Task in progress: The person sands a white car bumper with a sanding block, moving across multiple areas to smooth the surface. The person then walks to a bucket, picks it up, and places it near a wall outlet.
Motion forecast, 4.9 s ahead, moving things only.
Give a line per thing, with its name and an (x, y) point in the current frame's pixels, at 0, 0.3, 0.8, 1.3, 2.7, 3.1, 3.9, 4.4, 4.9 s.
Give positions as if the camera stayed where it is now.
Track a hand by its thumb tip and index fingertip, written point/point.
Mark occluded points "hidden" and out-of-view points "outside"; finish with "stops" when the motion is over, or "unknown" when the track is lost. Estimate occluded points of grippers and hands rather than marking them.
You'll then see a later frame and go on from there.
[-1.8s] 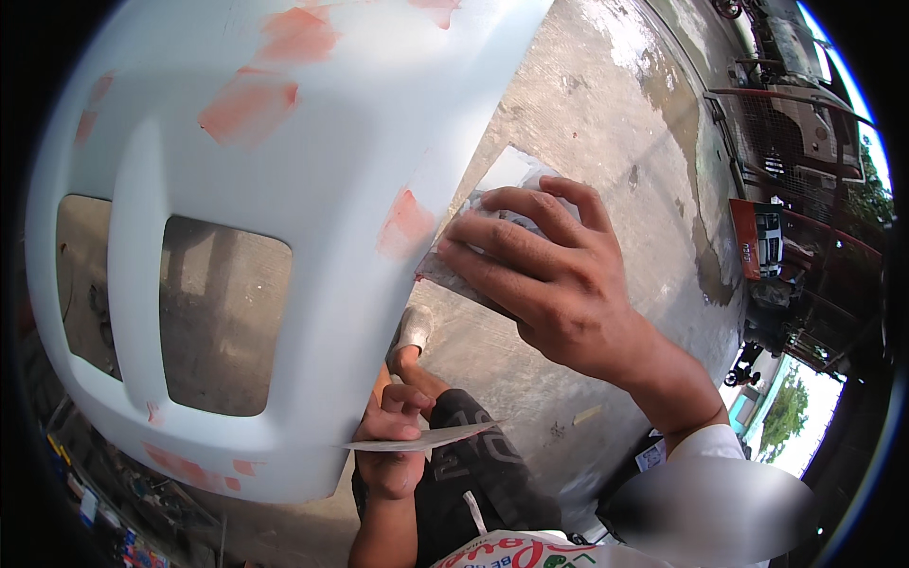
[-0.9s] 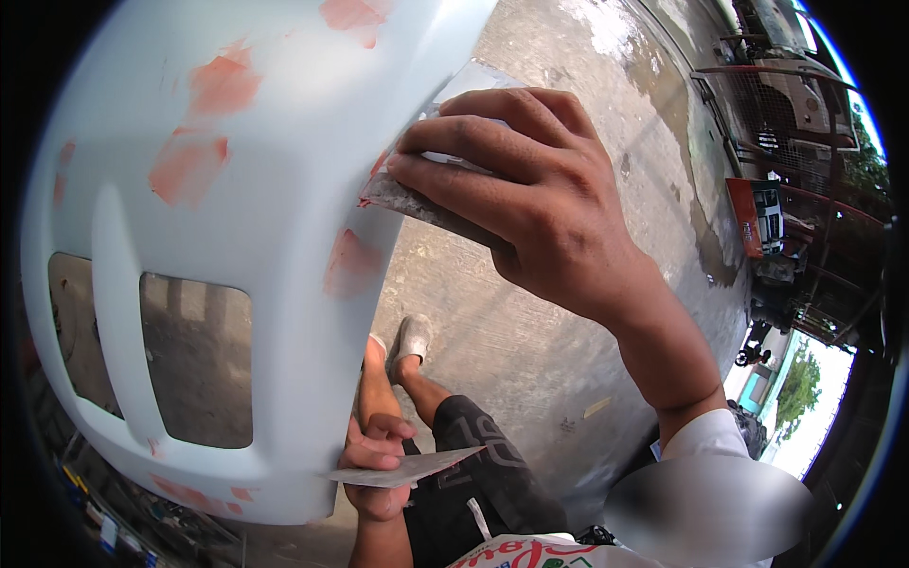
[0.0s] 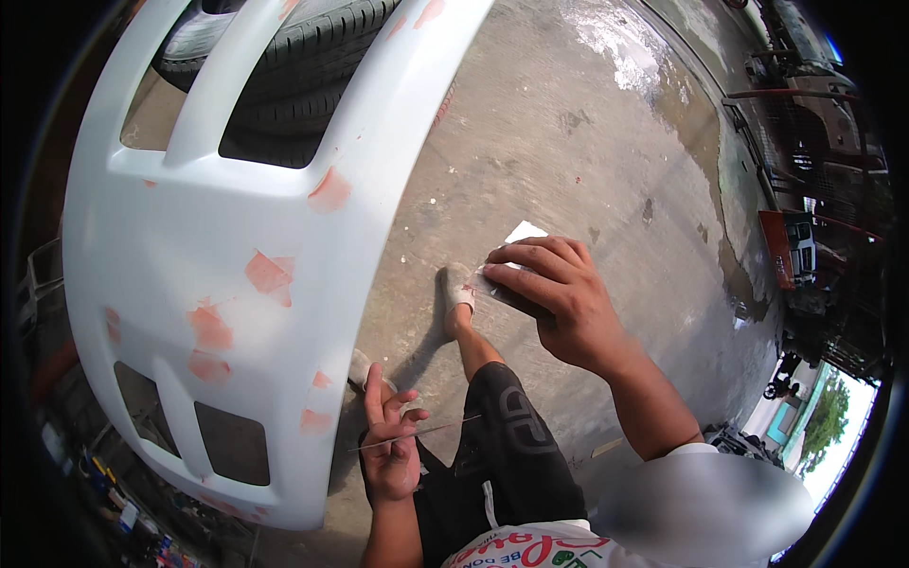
worn metal putty spreader: (520, 270) (562, 180) (586, 77) outside outside outside outside outside outside
wide metal putty spreader: (415, 433) (511, 359) (530, 218) (552, 30) (548, 54) (541, 51) (548, 37) stops
left hand: (399, 445)/(410, 436) (502, 371)/(512, 356) (512, 226)/(505, 199) (544, 22)/(531, 26) (518, 66)/(530, 59) (519, 62)/(528, 55) (516, 44)/(532, 43) stops
right hand: (521, 296)/(495, 272) (572, 206)/(547, 176) (604, 105)/(574, 61) outside outside outside outside outside outside

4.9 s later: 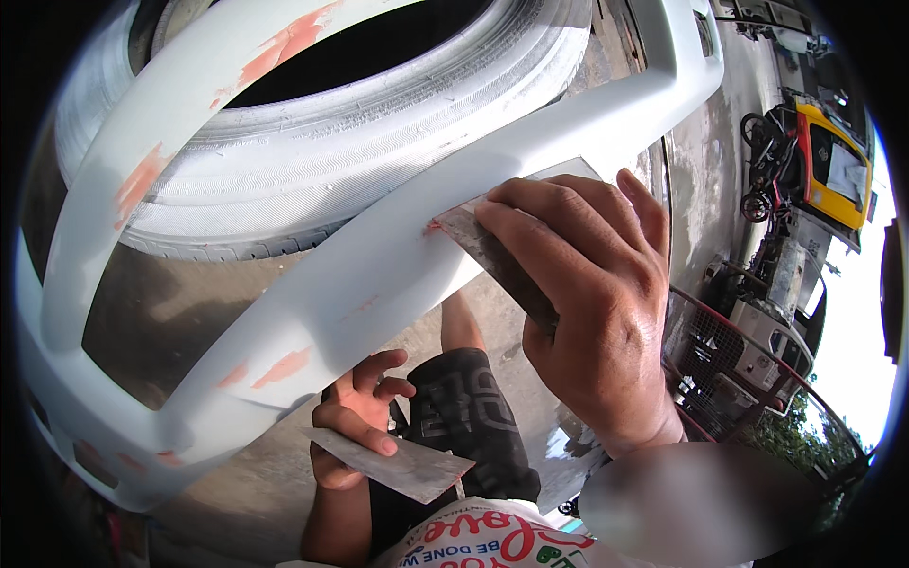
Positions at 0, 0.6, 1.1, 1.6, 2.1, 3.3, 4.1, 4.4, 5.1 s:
worn metal putty spreader: (523, 234) (609, 301) (652, 275) (673, 233) (700, 173) (723, 111) (723, 124) (722, 144) (727, 104)
wide metal putty spreader: (393, 463) (436, 438) (622, 318) (676, 246) (678, 192) (728, 132) (726, 136) (722, 144) (732, 115)
left hand: (356, 467)/(382, 456) (407, 440)/(416, 430) (616, 313)/(613, 315) (668, 238)/(671, 231) (675, 189)/(684, 196) (731, 118)/(727, 125) (729, 122)/(724, 129) (722, 128)/(722, 137) (735, 106)/(732, 110)
right hand: (552, 281)/(502, 217) (603, 330)/(594, 294) (654, 297)/(650, 262) (678, 249)/(673, 224) (698, 196)/(701, 168) (721, 122)/(723, 101) (725, 137)/(724, 119) (721, 157)/(723, 134) (726, 115)/(728, 99)

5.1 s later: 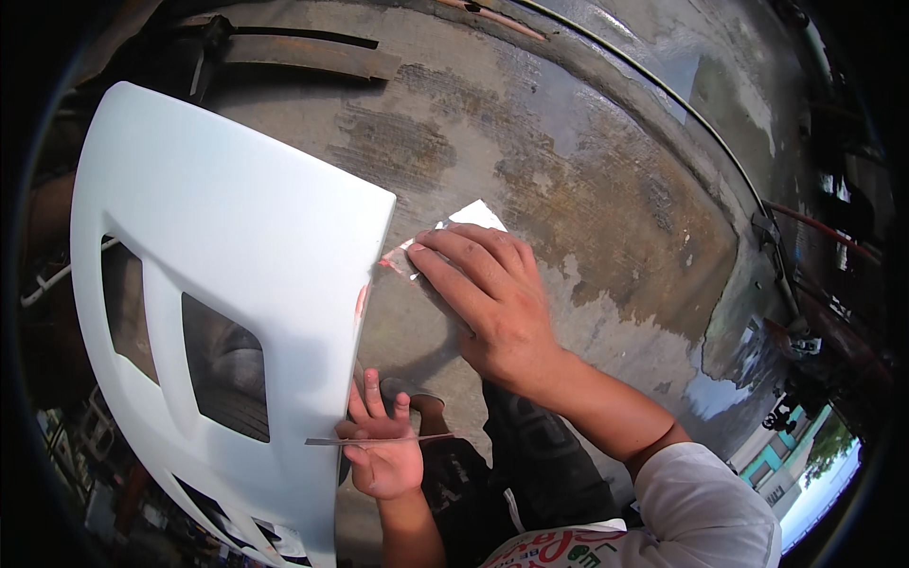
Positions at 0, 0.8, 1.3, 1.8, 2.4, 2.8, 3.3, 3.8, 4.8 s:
worn metal putty spreader: (447, 248) (424, 248) (427, 257) (492, 429) (533, 445) (554, 452) (445, 551) outside outside
wide metal putty spreader: (378, 440) (382, 449) (384, 450) (418, 398) (482, 416) (420, 477) outside outside outside
left hand: (346, 451)/(362, 441) (346, 458)/(361, 447) (350, 459)/(363, 451) (409, 421)/(398, 394) (451, 433)/(472, 401) (421, 499)/(417, 470) outside outside outside
right hand: (460, 297)/(422, 252) (428, 294)/(392, 246) (443, 300)/(399, 253) (506, 446)/(467, 434) (530, 417)/(512, 391) (538, 444)/(500, 444) (444, 562)/(447, 547) outside outside

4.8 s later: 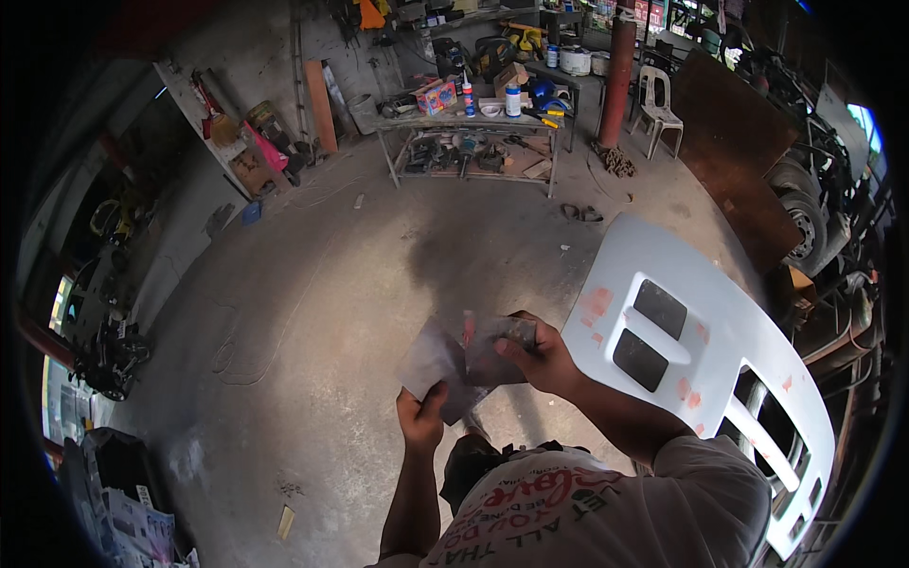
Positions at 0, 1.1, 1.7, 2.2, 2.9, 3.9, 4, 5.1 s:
worn metal putty spreader: (498, 349) (458, 153) (444, 125) hidden hidden hidden hidden hidden
wide metal putty spreader: (443, 372) (420, 153) (440, 121) hidden hidden hidden hidden hidden
left hand: (438, 384)/(435, 371) (426, 154)/(424, 160) (436, 120)/(436, 126) (444, 172)/(445, 178) (328, 245)/(333, 272) (612, 492)/(610, 478) (624, 499)/(623, 488) outside
right hand: (498, 345)/(497, 329) (458, 146)/(463, 153) (445, 157)/(444, 164) (424, 135)/(432, 137) (389, 342)/(410, 336) (447, 542)/(439, 537) outside outside

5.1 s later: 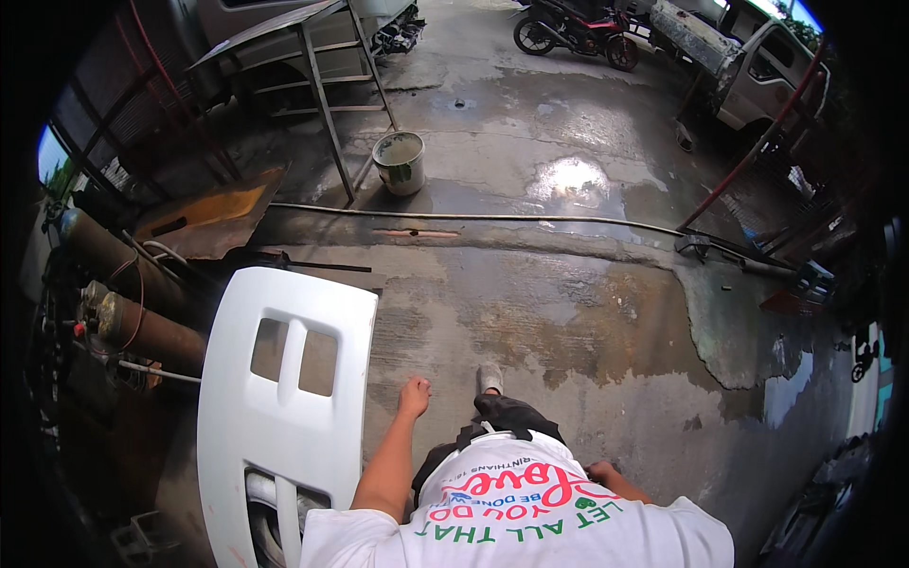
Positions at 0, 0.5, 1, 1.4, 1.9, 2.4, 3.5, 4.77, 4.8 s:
white bucket with green rag: (399, 162) (399, 162) (399, 162) (413, 163) (409, 188) (503, 359) outside hidden hidden
left hand: (426, 380)/(426, 384) (407, 267)/(412, 269) (381, 266)/(386, 269) (473, 243)/(476, 249) (518, 257)/(520, 261) (639, 369)/(637, 369) outside unknown
right hand: (583, 465)/(585, 470) (482, 184)/(485, 184) (460, 194)/(468, 199) (420, 170)/(431, 177) (439, 189)/(438, 190) (523, 321)/(528, 333) outside unknown

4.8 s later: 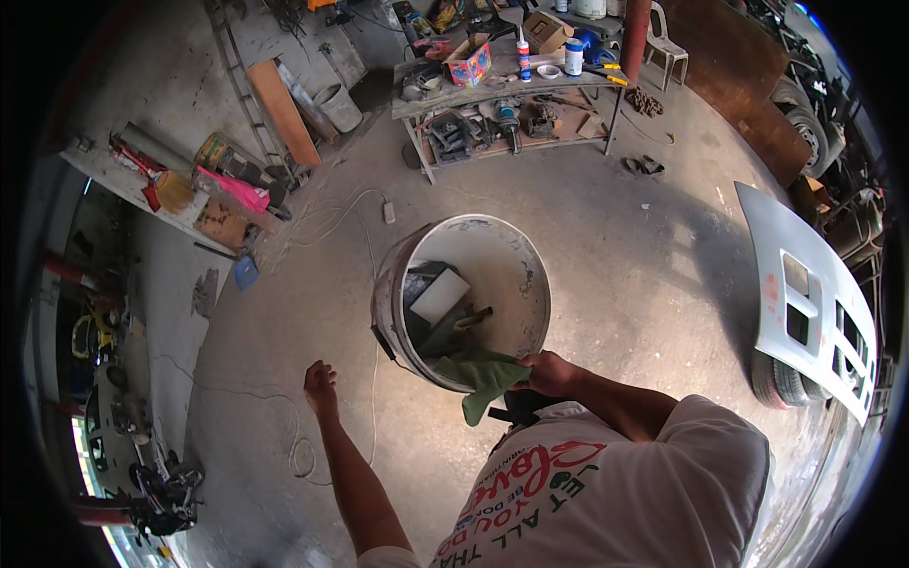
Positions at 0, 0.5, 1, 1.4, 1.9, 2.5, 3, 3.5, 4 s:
white bucket with green rag: (463, 304) (329, 183) (280, 112) (303, 75) (340, 63) (347, 75) stops
green faucet handle: hidden hidden (299, 41) (299, 41) (299, 41) (299, 41) (315, 53) stops
left hand: (329, 370)/(328, 364) (344, 386)/(348, 390) (222, 164)/(223, 169) (276, 107)/(278, 107) (305, 79)/(305, 81) (313, 56)/(312, 54) (309, 58)/(306, 59) (308, 48)/(308, 47) (309, 48)/(306, 49)
right hand: (521, 362)/(500, 356) (361, 222)/(357, 229) (293, 135)/(294, 139) (310, 90)/(314, 92) (335, 73)/(343, 77) (345, 81)/(353, 84) (343, 75)/(351, 80) (349, 77)/(352, 82) (356, 90)/(357, 94)

